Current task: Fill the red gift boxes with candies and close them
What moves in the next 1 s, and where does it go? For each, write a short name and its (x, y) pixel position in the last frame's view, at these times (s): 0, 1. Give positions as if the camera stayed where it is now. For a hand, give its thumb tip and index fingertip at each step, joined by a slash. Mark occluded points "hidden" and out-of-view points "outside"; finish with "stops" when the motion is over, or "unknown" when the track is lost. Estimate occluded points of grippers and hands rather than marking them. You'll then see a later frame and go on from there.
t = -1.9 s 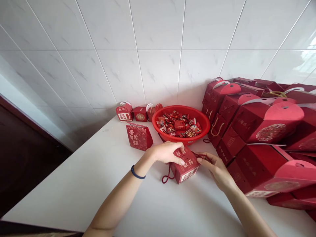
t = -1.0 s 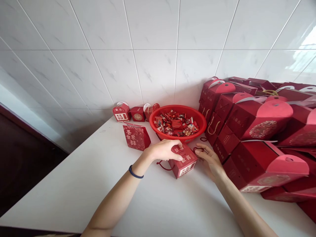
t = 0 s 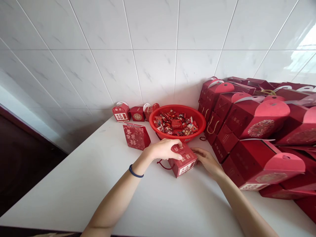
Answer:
left hand: (183, 159)/(181, 150) (191, 147)/(194, 130)
right hand: (190, 153)/(188, 151) (190, 151)/(189, 143)

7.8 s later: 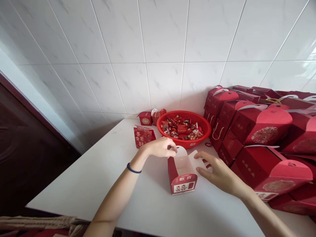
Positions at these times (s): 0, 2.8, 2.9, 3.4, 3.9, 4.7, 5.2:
red gift box with white label and rounded flaps: (182, 174) (186, 163) stops
handful of wrapped candies: hidden (184, 118) (187, 114) (194, 115) (205, 119) stops
right hand: (198, 166)/(193, 161) (245, 107)/(238, 106) (215, 107)/(217, 102) (193, 115)/(193, 117) (209, 115)/(207, 118) (205, 115)/(206, 117) (204, 114)/(205, 117)

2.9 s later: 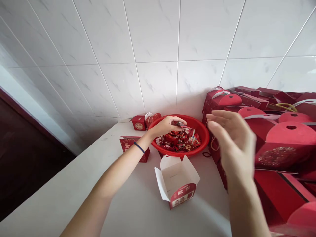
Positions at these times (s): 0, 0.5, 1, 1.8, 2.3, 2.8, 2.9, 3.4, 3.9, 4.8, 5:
handful of wrapped candies: (179, 124) (187, 125) (202, 128) (199, 128) (199, 128) (198, 128) (197, 128) (198, 128) (199, 127) (176, 186) (176, 186)
left hand: (181, 129)/(187, 125) (186, 129)/(196, 121) (178, 129)/(185, 127) (178, 140)/(181, 138) (176, 130)/(182, 128) (179, 136)/(187, 134) (178, 137)/(189, 134) (184, 138)/(183, 138) (188, 151)/(185, 147) (160, 179)/(160, 178) (159, 180)/(160, 178)
right hand: (209, 123)/(212, 115) (185, 127)/(186, 127) (207, 123)/(204, 126) (202, 123)/(203, 125) (201, 122)/(202, 125) (201, 123)/(201, 124) (201, 122)/(201, 124) (201, 122)/(201, 124) (198, 118)/(197, 120) (174, 168)/(165, 171) (177, 159)/(171, 154)

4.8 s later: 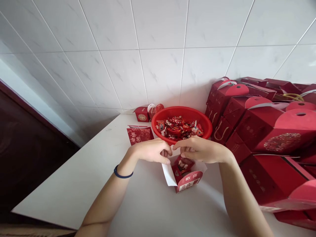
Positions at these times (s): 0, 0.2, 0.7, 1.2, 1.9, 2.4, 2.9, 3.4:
red candy packet with gold lettering: hidden hidden hidden hidden hidden (193, 154) (184, 188) (184, 188)
left hand: (169, 163)/(168, 162) (168, 164)/(168, 163) (174, 154)/(177, 150) (179, 124)/(184, 125) (187, 120)/(187, 120) (183, 145)/(186, 143) (171, 160)/(176, 155) (165, 184)/(178, 164)
right hand: (183, 153)/(174, 155) (187, 144)/(179, 140) (197, 156)/(195, 154) (193, 133)/(191, 132) (200, 122)/(196, 123) (198, 128)/(194, 129) (194, 187)/(191, 164) (200, 188)/(196, 184)

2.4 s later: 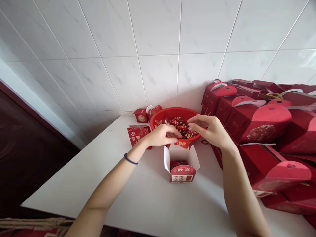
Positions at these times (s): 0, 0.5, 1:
red candy packet with gold lettering: (182, 143) (175, 169) (175, 169)
left hand: (177, 140)/(181, 138) (167, 154)/(172, 150) (161, 175)/(174, 158)
right hand: (189, 124)/(187, 125) (187, 174)/(184, 157) (192, 176)/(189, 173)

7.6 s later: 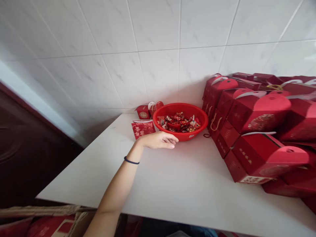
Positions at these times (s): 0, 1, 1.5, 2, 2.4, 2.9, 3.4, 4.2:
small red gift box with round gold emblem: (143, 112) (143, 112) (143, 112) (153, 113) (177, 153) (171, 157) (171, 160) (178, 160)
left hand: (175, 149)/(178, 143) (134, 108)/(134, 110) unknown

